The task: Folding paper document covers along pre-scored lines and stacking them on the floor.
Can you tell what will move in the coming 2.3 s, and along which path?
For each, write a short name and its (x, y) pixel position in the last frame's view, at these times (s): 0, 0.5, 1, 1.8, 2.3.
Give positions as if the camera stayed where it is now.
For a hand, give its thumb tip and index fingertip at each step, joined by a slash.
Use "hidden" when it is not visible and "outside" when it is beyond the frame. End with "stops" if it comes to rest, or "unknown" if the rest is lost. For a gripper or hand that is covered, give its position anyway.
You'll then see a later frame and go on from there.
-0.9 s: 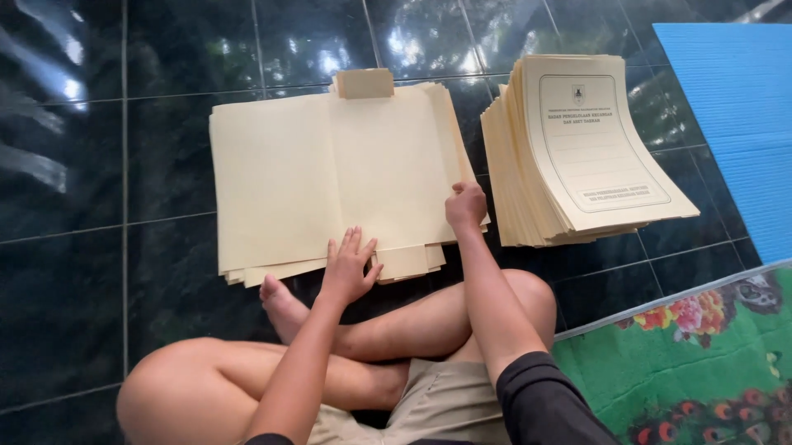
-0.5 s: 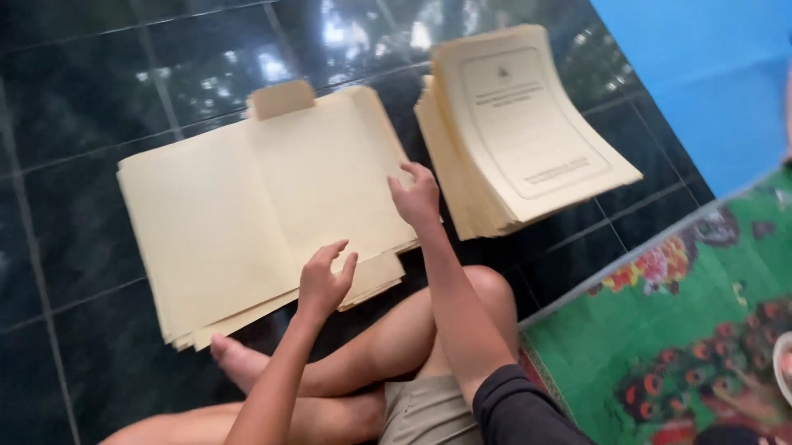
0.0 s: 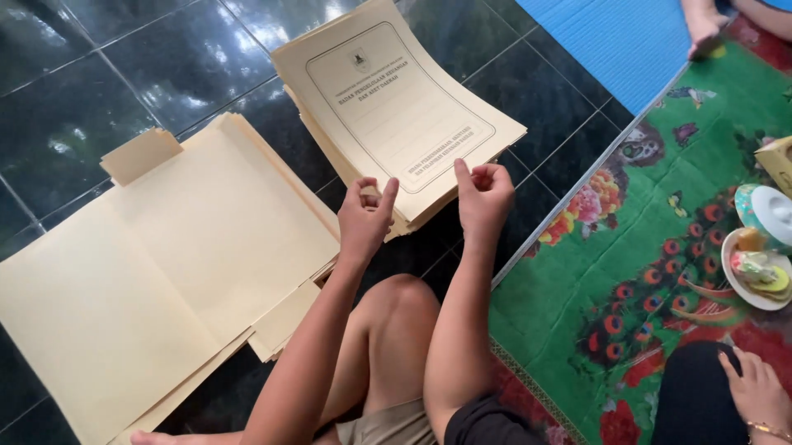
cream printed paper document cover: (396, 108) (391, 111) (244, 187) (117, 289) (115, 285)
left hand: (395, 181)/(377, 187) (371, 188)/(350, 185) (222, 316)/(203, 292) (191, 392)/(144, 352) (174, 380)/(146, 357)
right hand: (458, 161)/(472, 173) (441, 157)/(460, 165) (377, 162)/(370, 154) (151, 323)/(155, 318) (136, 359)/(135, 320)

